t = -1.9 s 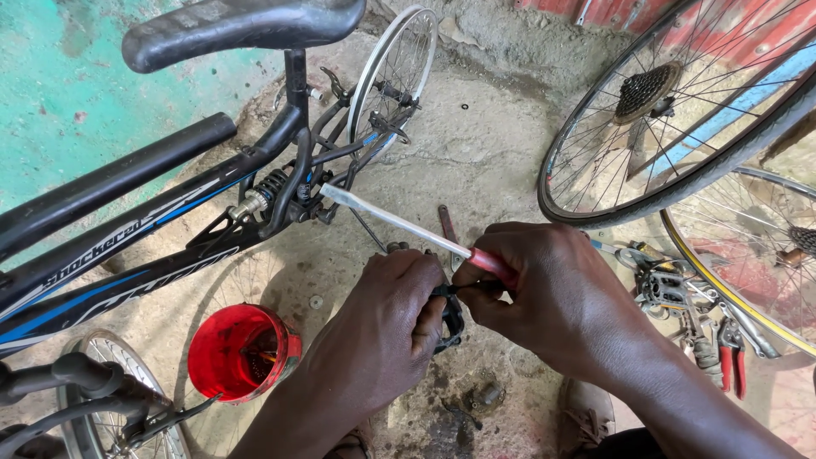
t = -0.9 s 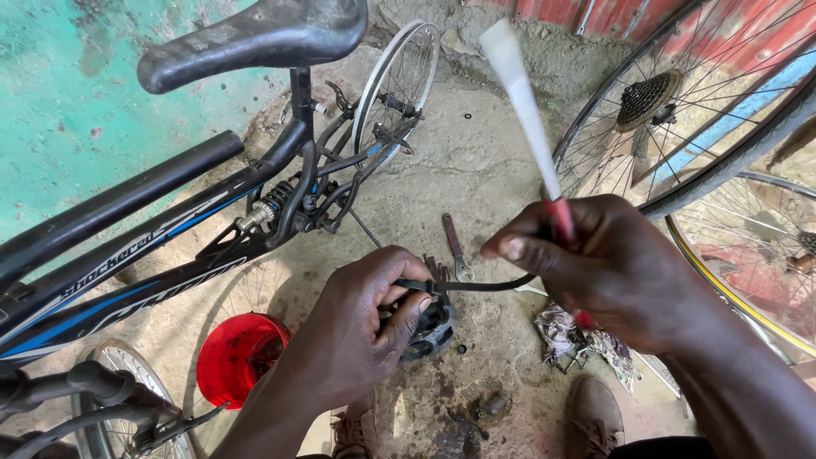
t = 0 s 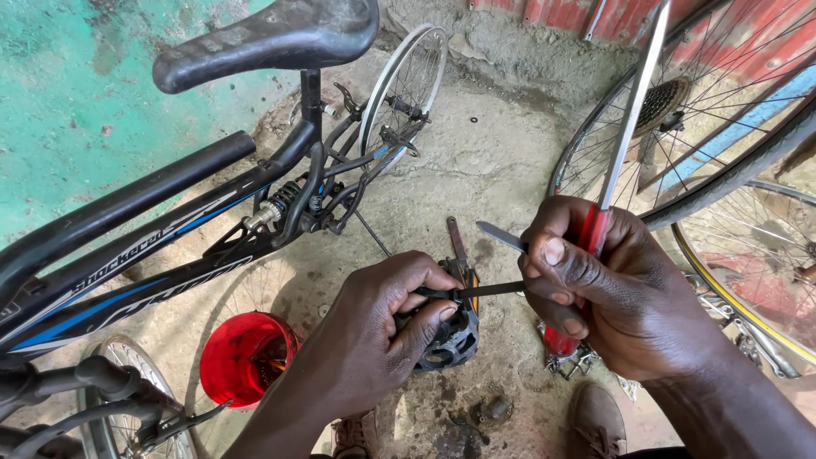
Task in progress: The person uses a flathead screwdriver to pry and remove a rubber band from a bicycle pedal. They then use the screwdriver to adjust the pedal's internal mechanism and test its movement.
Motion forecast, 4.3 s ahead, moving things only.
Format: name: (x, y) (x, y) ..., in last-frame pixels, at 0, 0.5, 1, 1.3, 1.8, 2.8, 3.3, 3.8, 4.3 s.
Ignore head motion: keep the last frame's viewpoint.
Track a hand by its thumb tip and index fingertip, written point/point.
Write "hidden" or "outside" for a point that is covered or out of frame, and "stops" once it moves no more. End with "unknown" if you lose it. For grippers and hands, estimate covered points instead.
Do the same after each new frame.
red-handled flathead screwdriver: (604, 201) (558, 218) (520, 237) (518, 245) (505, 248) (529, 225) (559, 208) (517, 221) (525, 214)
pair of black bicycle pedals bound with a zip tie: (445, 329) (452, 331) (455, 332) (459, 337) (459, 331) (462, 323) (463, 338) (481, 328) (491, 329)
left hand: (445, 313)/(450, 306) (449, 316)/(450, 307) (455, 321)/(453, 311) (461, 325)/(458, 314) (457, 324)/(456, 314) (460, 315)/(461, 301) (458, 312)/(459, 302) (477, 296)/(479, 295) (486, 297)/(482, 295)
right hand: (544, 243)/(541, 261) (506, 287)/(505, 294) (488, 310)/(514, 322) (489, 309)/(514, 324) (480, 307)/(502, 309) (485, 304)/(506, 319) (496, 259)/(495, 274) (483, 271)/(488, 275) (489, 265)/(484, 267)

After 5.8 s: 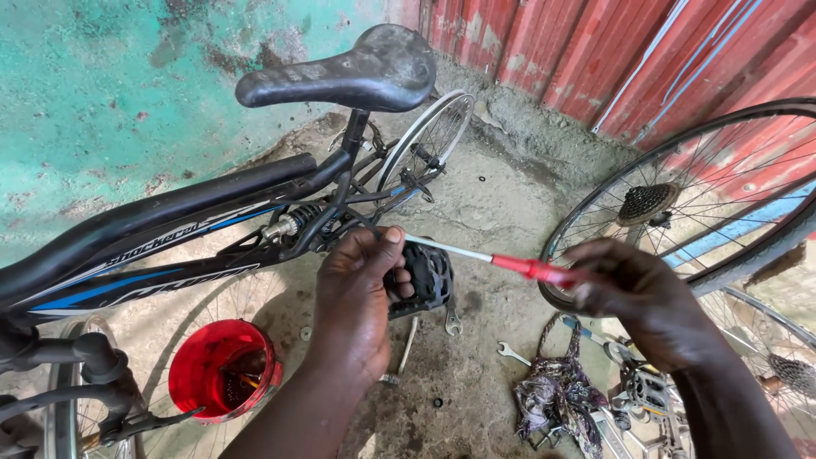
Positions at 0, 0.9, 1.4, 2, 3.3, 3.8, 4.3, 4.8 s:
red-handled flathead screwdriver: (491, 259) (657, 310) (647, 322) (669, 271) (655, 290) (630, 295) (638, 238) (631, 262)
pair of black bicycle pedals bound with a zip tie: (422, 277) (515, 317) (510, 310) (518, 316) (514, 330) (510, 337) (516, 341) (504, 324)
left hand: (401, 240)/(398, 252) (493, 280)/(499, 287) (485, 276)/(498, 283) (508, 291)/(513, 306) (491, 282)/(500, 299) (493, 289)/(499, 304) (501, 296)/(501, 311) (493, 317)/(491, 292)
right hand: (579, 298)/(568, 268) (771, 287)/(684, 340) (726, 305)/(662, 357) (666, 219)/(646, 285) (691, 246)/(645, 309) (609, 257)/(597, 315) (623, 192)/(612, 264) (618, 217)/(596, 278)

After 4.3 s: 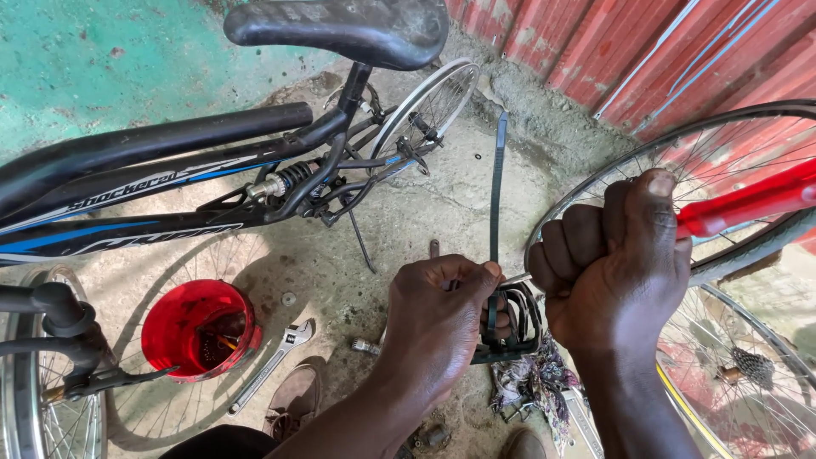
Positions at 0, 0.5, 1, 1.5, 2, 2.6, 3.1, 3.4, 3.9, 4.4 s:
red-handled flathead screwdriver: (669, 226) (657, 252) (636, 278) (606, 311) (582, 320) (542, 320) (576, 307) (552, 284) (345, 140) (415, 144)
pair of black bicycle pedals bound with a zip tie: (511, 324) (498, 305) (487, 305) (470, 314) (466, 319) (451, 310) (451, 299) (450, 291) (450, 279) (455, 292)
left hand: (500, 276)/(498, 292) (488, 297)/(488, 271) (474, 269)/(488, 264) (455, 268)/(476, 274) (457, 265)/(479, 276) (450, 251)/(469, 268) (491, 287)/(500, 267) (473, 262)/(479, 275) (433, 222)/(447, 230) (463, 247)/(467, 272)
right hand: (661, 173)/(634, 253) (650, 201)/(613, 266) (636, 231)/(590, 272) (598, 273)/(558, 290) (565, 282)/(541, 296) (513, 279)/(496, 292) (561, 264)/(524, 277) (524, 234)/(499, 263) (574, 202)/(537, 200) (511, 231)/(506, 223)

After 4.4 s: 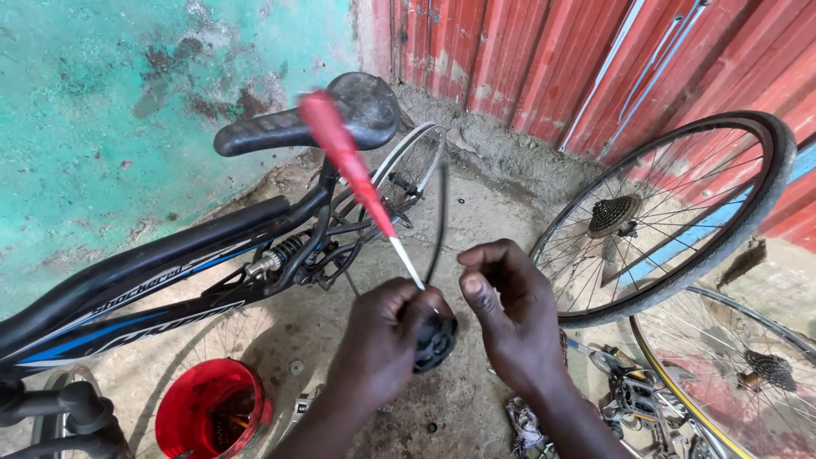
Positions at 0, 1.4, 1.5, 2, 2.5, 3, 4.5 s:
red-handled flathead screwdriver: (379, 217) (468, 322) (457, 294) (470, 277) (514, 291) (485, 322) (473, 331)
pair of black bicycle pedals bound with a zip tie: (432, 338) (427, 375) (446, 384) (456, 361) (431, 313) (378, 260) (396, 279)
left hand: (433, 297)/(441, 319) (435, 342)/(425, 334) (448, 346)/(438, 339) (455, 340)/(457, 342) (440, 294)/(437, 320) (406, 277)/(387, 298) (376, 266)/(396, 282)
right hand: (461, 279)/(461, 272) (440, 334)/(446, 316) (438, 322)/(439, 325) (454, 303)/(452, 324) (494, 321)/(502, 280) (527, 368)/(508, 333) (511, 374)/(496, 335)

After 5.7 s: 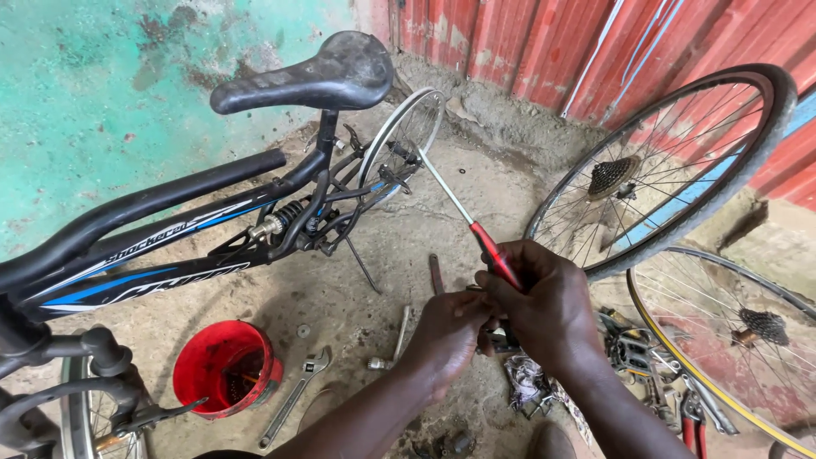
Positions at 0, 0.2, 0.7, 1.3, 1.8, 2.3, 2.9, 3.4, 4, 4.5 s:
red-handled flathead screwdriver: (473, 226) (489, 224) (505, 218) (534, 206) (497, 246) (481, 281) (486, 290) (462, 302) stops
pair of black bicycle pedals bound with a zip tie: (501, 334) (497, 330) (492, 336) (480, 312) (440, 265) (417, 242) (370, 198) (366, 188) stops
left hand: (495, 303)/(501, 313) (490, 303)/(482, 290) (486, 314)/(478, 330) (494, 300)/(497, 318) (425, 250)/(440, 258) (398, 227)/(411, 230) (413, 227)/(400, 247) (407, 221)/(405, 232) (407, 216)/(404, 235) (413, 221)/(405, 241)
right hand: (485, 282)/(487, 273) (487, 281)/(488, 262) (485, 275)/(494, 259) (500, 260)/(510, 240) (528, 285)/(520, 260) (527, 324)/(509, 289) (524, 328)/(517, 296) (482, 349)/(478, 309) (475, 351)/(473, 308) (468, 346)/(470, 299)

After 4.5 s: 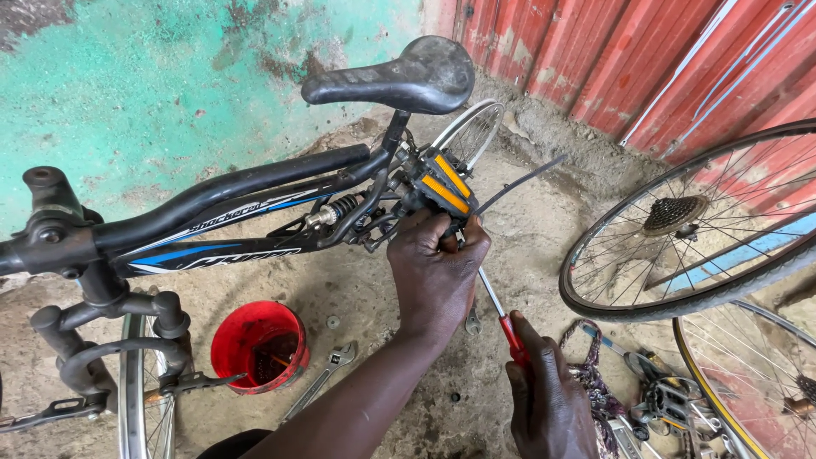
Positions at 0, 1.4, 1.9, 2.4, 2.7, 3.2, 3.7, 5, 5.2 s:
red-handled flathead screwdriver: (504, 320) (522, 332) (531, 316) (507, 324) (511, 323) (504, 324) (497, 320) (570, 241) (556, 239)
pair of black bicycle pedals bound with a zip tie: (440, 189) (458, 195) (460, 196) (451, 207) (452, 208) (449, 211) (451, 211) (522, 331) (523, 346)
left hand: (478, 231)/(469, 250) (482, 244)/(477, 241) (458, 248)/(465, 247) (456, 235)/(450, 256) (447, 248)/(448, 245) (433, 242)/(445, 236) (436, 251)/(439, 245) (516, 309)/(522, 310) (521, 321)/(513, 332)
right hand: (510, 364)/(517, 317) (545, 370)/(505, 340) (555, 346)/(514, 323) (530, 360)/(500, 333) (532, 357)/(504, 335) (530, 351)/(489, 337) (518, 349)/(481, 334) (538, 292)/(554, 270) (536, 284)/(536, 289)

